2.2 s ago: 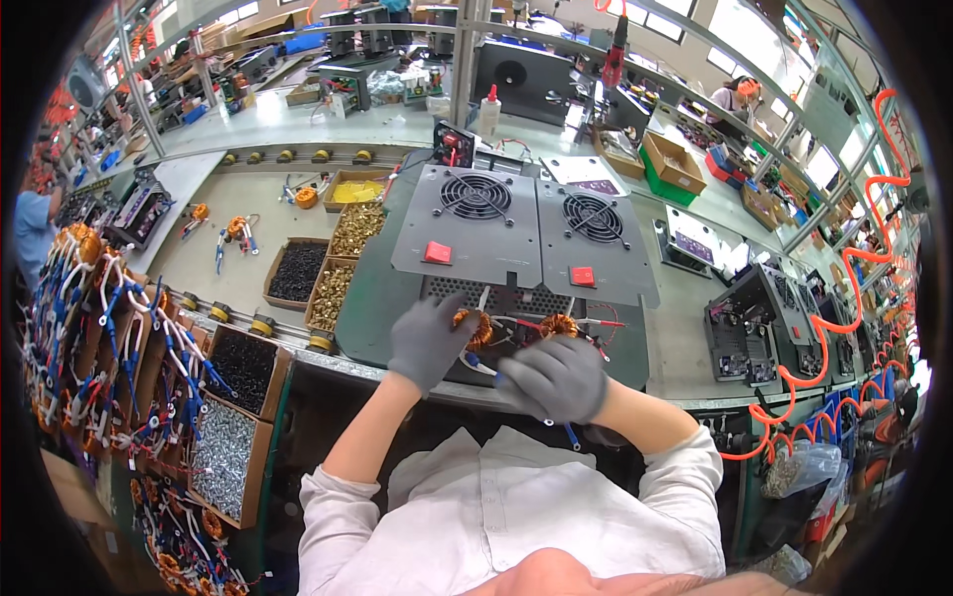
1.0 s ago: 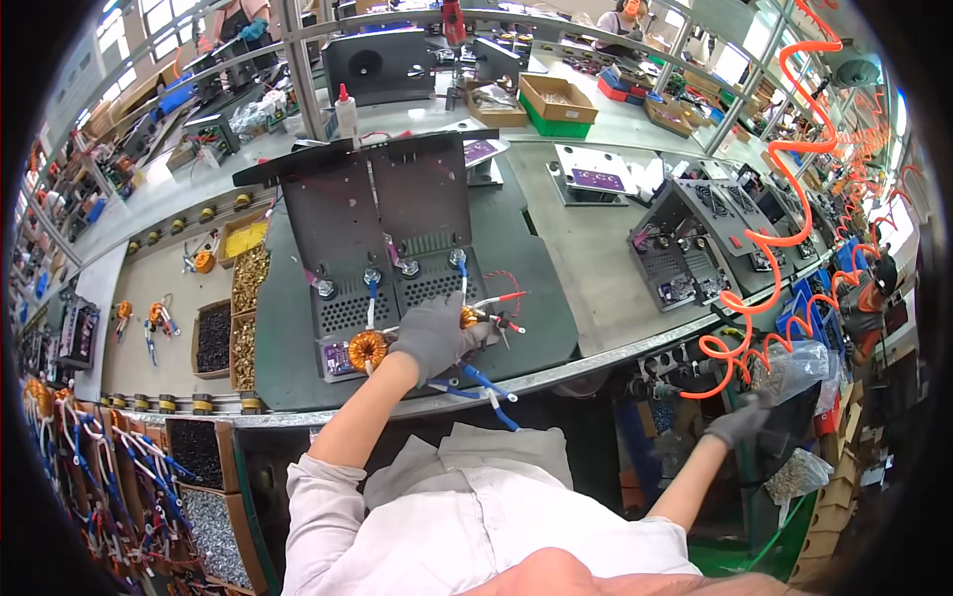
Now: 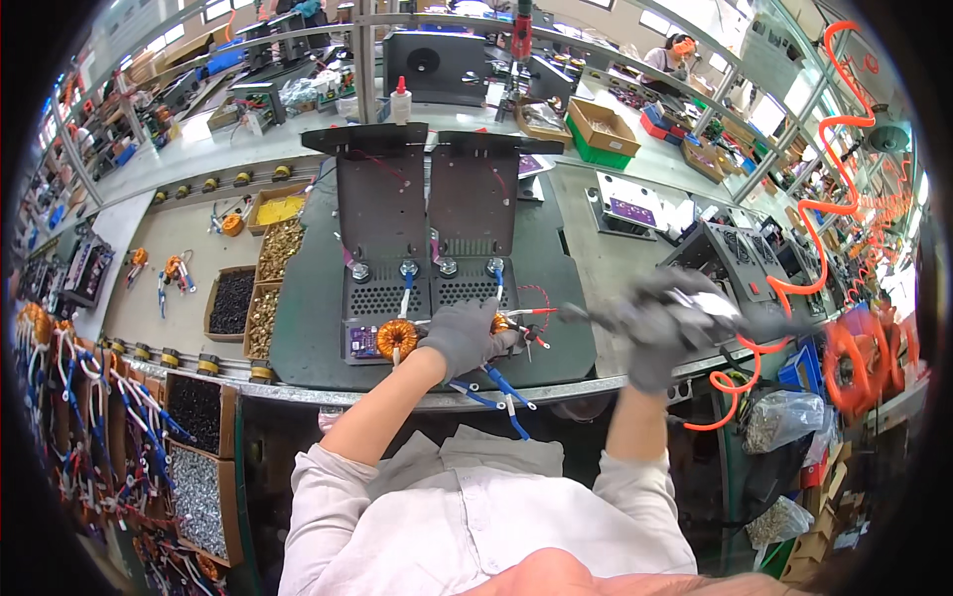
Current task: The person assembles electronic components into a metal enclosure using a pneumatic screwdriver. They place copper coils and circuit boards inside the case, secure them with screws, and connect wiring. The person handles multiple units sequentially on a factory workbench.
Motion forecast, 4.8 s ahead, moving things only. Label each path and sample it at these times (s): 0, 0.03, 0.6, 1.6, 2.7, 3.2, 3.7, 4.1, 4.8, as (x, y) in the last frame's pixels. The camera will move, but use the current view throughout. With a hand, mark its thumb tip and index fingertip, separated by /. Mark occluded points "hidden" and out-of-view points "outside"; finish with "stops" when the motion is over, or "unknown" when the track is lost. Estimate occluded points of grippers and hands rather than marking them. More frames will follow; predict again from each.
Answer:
black pneumatic driver: (685, 317) (660, 290) (524, 186) (459, 182) (414, 183) (372, 184) (348, 185) (477, 228) (691, 423)
left hand: (514, 339)/(488, 309) (514, 339)/(489, 309) (509, 328)/(484, 308) (452, 269)/(447, 272) (363, 253)/(356, 242) (353, 271)/(349, 282) (366, 267)/(360, 279) (378, 305)/(376, 294) (399, 336)/(398, 308)
right hand: (650, 306)/(673, 276) (610, 274)/(631, 249) (495, 203)/(505, 192) (430, 203)/(441, 183) (389, 207)/(398, 189) (340, 211)/(347, 185) (325, 212)/(334, 204) (423, 259)/(428, 233) (710, 404)/(724, 403)

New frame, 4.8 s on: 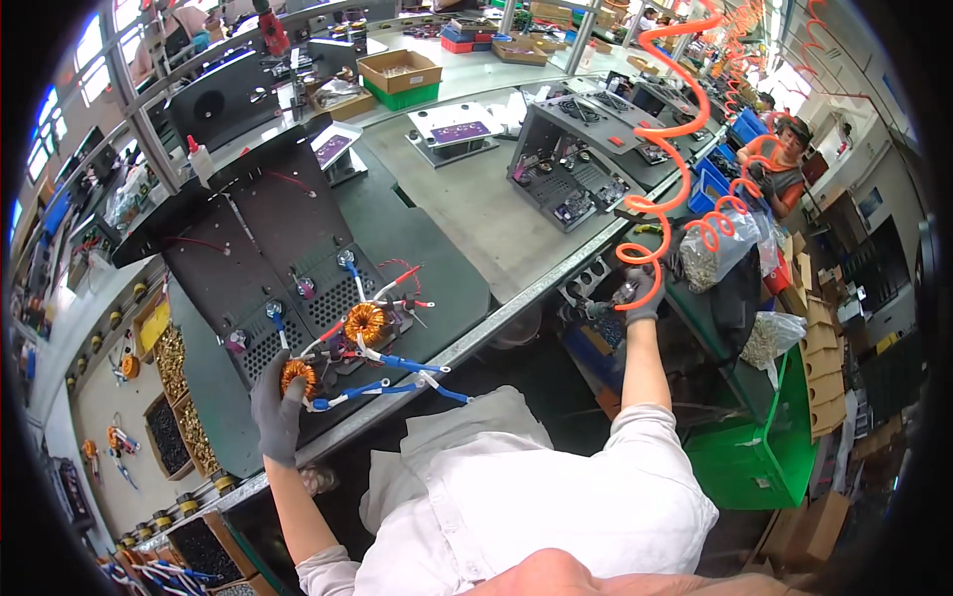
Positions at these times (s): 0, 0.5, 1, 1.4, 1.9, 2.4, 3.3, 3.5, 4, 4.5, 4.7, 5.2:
gray metal enclosure with fan: (223, 305) (229, 320) (230, 316) (237, 315) (242, 376) (240, 364) (262, 351) (266, 354) (247, 341) (232, 392) (221, 367) (221, 367)
gray metal enclosure with fan: (301, 246) (301, 246) (324, 257) (382, 192) (371, 198) (371, 198) (371, 198) (371, 198) (371, 198) (371, 198) (371, 198) (380, 192)
copper coil with wires: (296, 378) (302, 386) (301, 380) (310, 377) (299, 443) (243, 378) (279, 361) (284, 381) (254, 392) (222, 404) (209, 409) (209, 409)
copper coil with wires: (365, 322) (365, 322) (386, 331) (417, 196) (358, 251) (358, 251) (358, 251) (358, 251) (358, 251) (358, 251) (358, 251) (371, 244)
left hand: (298, 380)/(284, 354) (306, 386)/(285, 362) (294, 379)/(286, 358) (314, 394)/(289, 352) (323, 472)/(291, 412) (206, 372)/(205, 363) (210, 494)/(195, 475) (332, 457)/(301, 455) (231, 397)/(213, 400) (184, 489)/(177, 479) (328, 410)/(314, 393) (381, 282)/(369, 264)
right hand: (633, 268)/(647, 260) (521, 344)/(519, 338) (409, 347)/(368, 317) (494, 194)/(491, 179) (367, 418)/(324, 387) (295, 348)/(286, 352) (279, 383)/(266, 363) (288, 398)/(264, 382) (278, 374)/(262, 354) (209, 433)/(210, 384) (217, 411)/(182, 386) (403, 234)/(405, 211)

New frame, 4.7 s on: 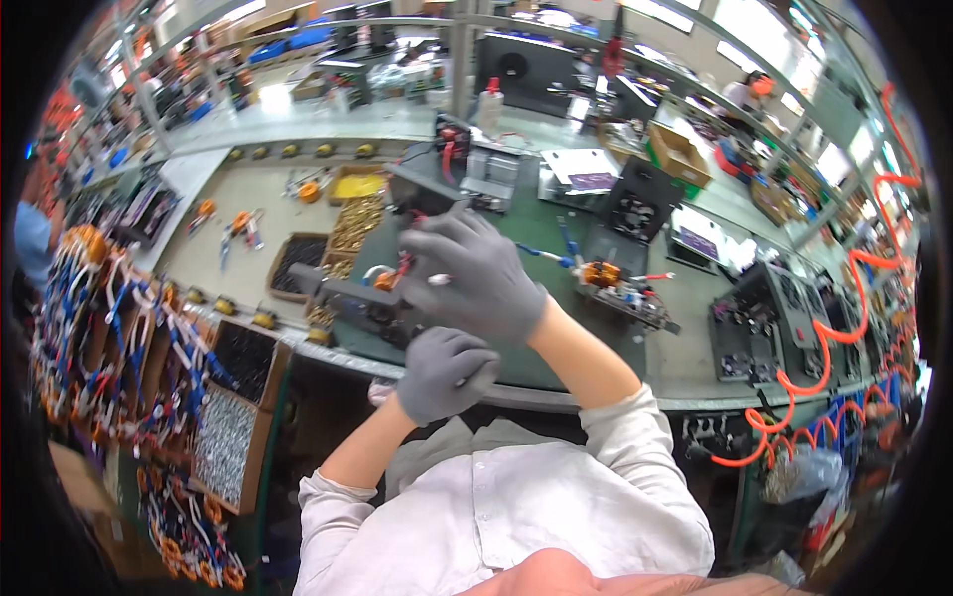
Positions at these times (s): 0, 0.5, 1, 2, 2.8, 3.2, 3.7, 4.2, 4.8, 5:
gray metal enclosure with fan: (625, 243) (634, 246) (611, 295) (612, 307) (617, 298) (600, 282) (592, 313) (593, 267) stops
copper coil with wires: (600, 274) (604, 278) (580, 328) (598, 320) (589, 317) (584, 315) (575, 336) (586, 266) stops
left hand: (483, 361)/(487, 341) (585, 309)/(585, 290) (539, 348)/(540, 304) (565, 282)/(580, 274) (637, 377)/(625, 355) (571, 316)/(549, 295) (398, 293)/(377, 278) (385, 282)/(370, 268) (247, 412)/(240, 402) (229, 433)/(220, 420)
right hand: (422, 288)/(414, 247) (634, 291)/(642, 275) (643, 326)/(631, 323) (589, 342)/(604, 303) (602, 364)/(583, 334) (587, 368)/(602, 308) (560, 365)/(606, 350) (627, 339)/(629, 324) (658, 430)/(643, 425) (640, 425)/(622, 416)

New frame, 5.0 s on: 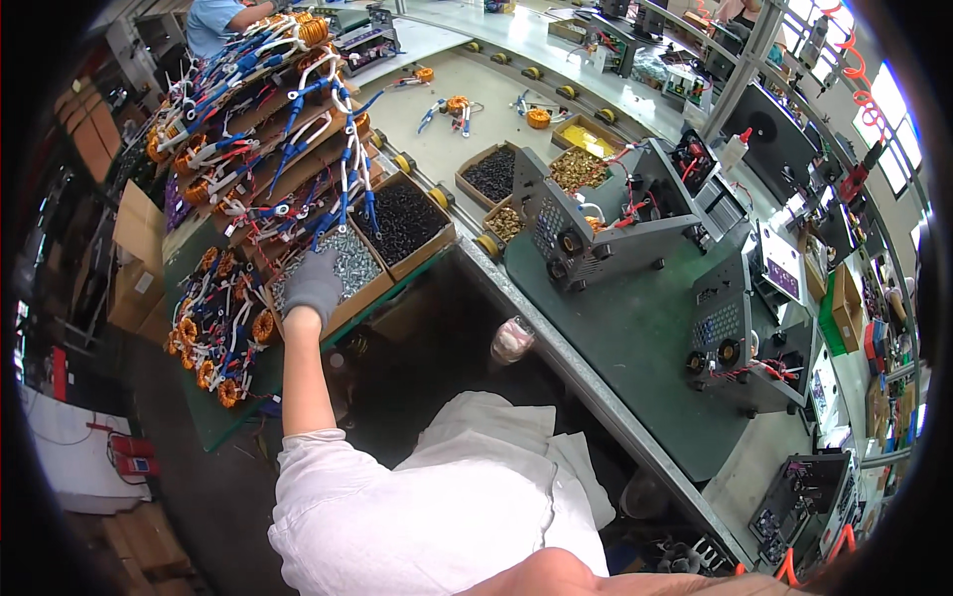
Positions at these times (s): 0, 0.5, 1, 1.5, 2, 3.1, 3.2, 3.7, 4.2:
silver pneumatic screwdriver: hidden (660, 523) (642, 457) (621, 418) (620, 414) (616, 374) (615, 373) (613, 368) (620, 389)
left hand: (330, 275)/(328, 258) (369, 258)/(375, 249) (611, 298)/(613, 282) (593, 277)/(607, 303) (605, 282)/(613, 304) (618, 182)/(592, 210) (620, 180)/(593, 210) (619, 172)/(586, 199) (604, 189)/(596, 180)
right hand: (677, 513)/(669, 495) (667, 565)/(666, 509) (644, 471)/(634, 440) (623, 453)/(603, 400) (619, 447)/(609, 391) (607, 397)/(609, 349) (608, 396)/(607, 349) (606, 385)/(604, 340) (617, 391)/(608, 361)

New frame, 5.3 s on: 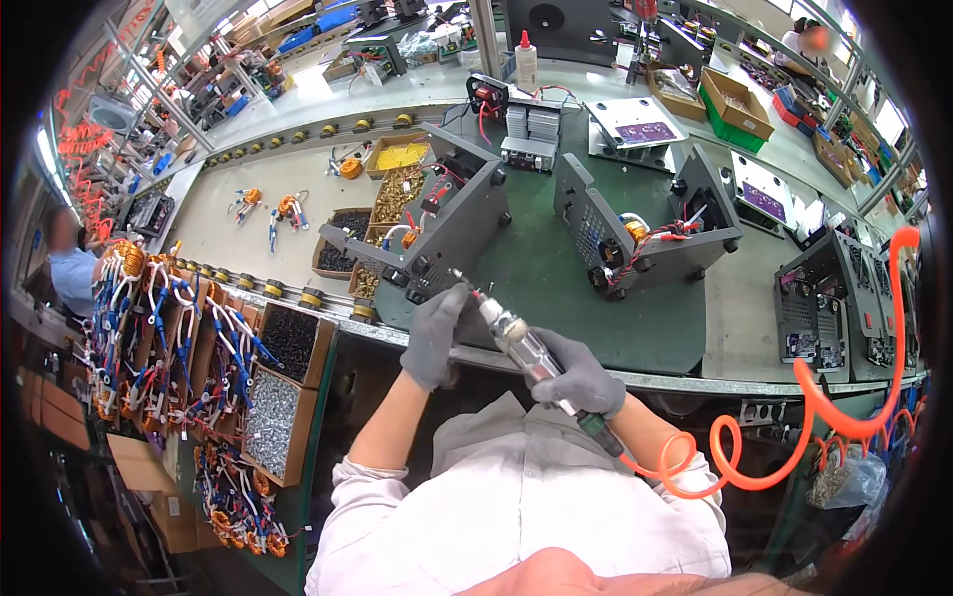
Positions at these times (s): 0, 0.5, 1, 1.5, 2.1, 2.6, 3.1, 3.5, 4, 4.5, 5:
silver pneumatic screwdriver: (536, 362) (523, 333) (520, 330) (529, 349) (548, 381) (630, 398) (720, 411) (712, 394) (719, 385) (687, 405) (648, 403)
left hand: (452, 285)/(465, 289) (404, 225)/(403, 231) (402, 227)/(406, 229) (384, 241)/(377, 227) (464, 282)/(484, 293) (532, 277)/(549, 285) (662, 244)/(648, 207) (674, 231)/(640, 225) (676, 224)/(639, 219) (496, 269)/(498, 258) (540, 274)/(551, 276)
right hand: (541, 391)/(521, 335) (529, 365)/(507, 317) (523, 358)/(501, 308) (531, 357)/(505, 329) (553, 384)/(529, 356) (610, 420)/(583, 374) (663, 424)/(653, 379) (651, 405)/(644, 361) (652, 389)/(643, 347) (646, 418)/(629, 381) (618, 436)/(596, 373)

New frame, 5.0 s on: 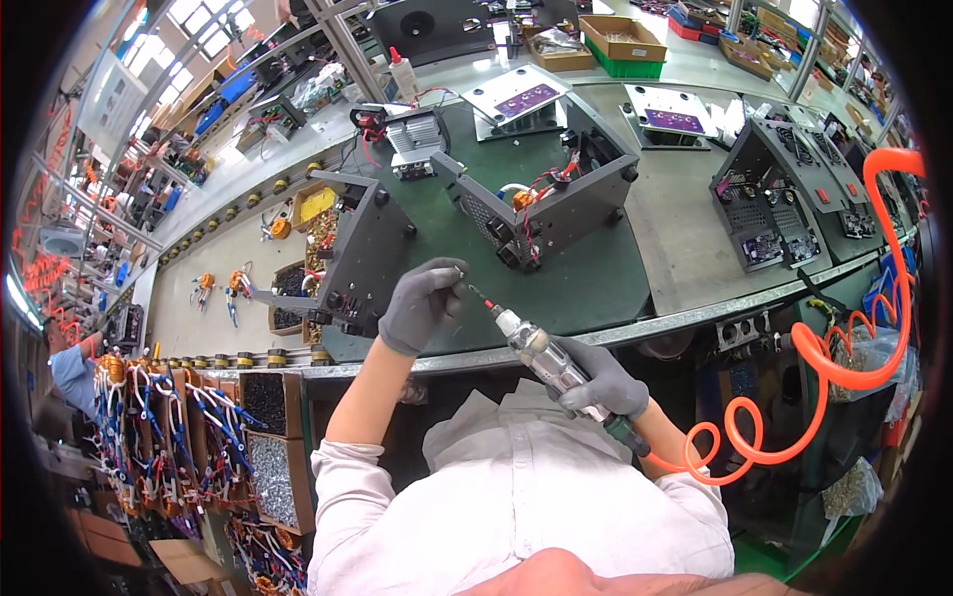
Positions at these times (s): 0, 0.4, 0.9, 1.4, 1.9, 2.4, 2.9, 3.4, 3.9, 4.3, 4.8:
gray metal enclosure with fan: (354, 253) (354, 253) (354, 253) (354, 253) (354, 253) (354, 253) (354, 253) (356, 256) (371, 282) (318, 219) (394, 303)
gray metal enclosure with fan: (551, 194) (551, 194) (551, 194) (551, 194) (552, 193) (540, 206) (505, 154) (550, 192) (563, 198) stops
copper coil with wires: hidden hidden hidden hidden hidden hidden hidden (334, 288) (356, 332) (382, 300) (417, 261)
copper coil with wires: (523, 198) (523, 198) (523, 198) (523, 198) (516, 199) (520, 250) hidden hidden hidden hidden hidden
silver pneumatic screwdriver: (555, 368) (582, 364) (620, 333) (616, 323) (725, 281) (655, 239) (655, 239) (655, 239) (655, 239) (655, 239) hidden
left hand: (449, 273)/(462, 271) (502, 270)/(515, 270) (516, 182)/(513, 178) (527, 177)/(531, 165) (510, 176)/(507, 178) (520, 273)/(512, 279) (432, 318)/(426, 307) (302, 274)/(300, 278) (319, 370)/(321, 366) (296, 337)/(281, 335) (328, 294)/(327, 284)
right hand: (567, 406)/(535, 349) (580, 407)/(570, 336) (604, 362)/(589, 304) (598, 343)/(584, 294) (744, 294)/(721, 276) (642, 202)/(623, 196) (523, 190)/(547, 162) (527, 236)/(534, 200) (439, 219)/(411, 228) (356, 248)/(354, 244) (369, 226)/(376, 216)

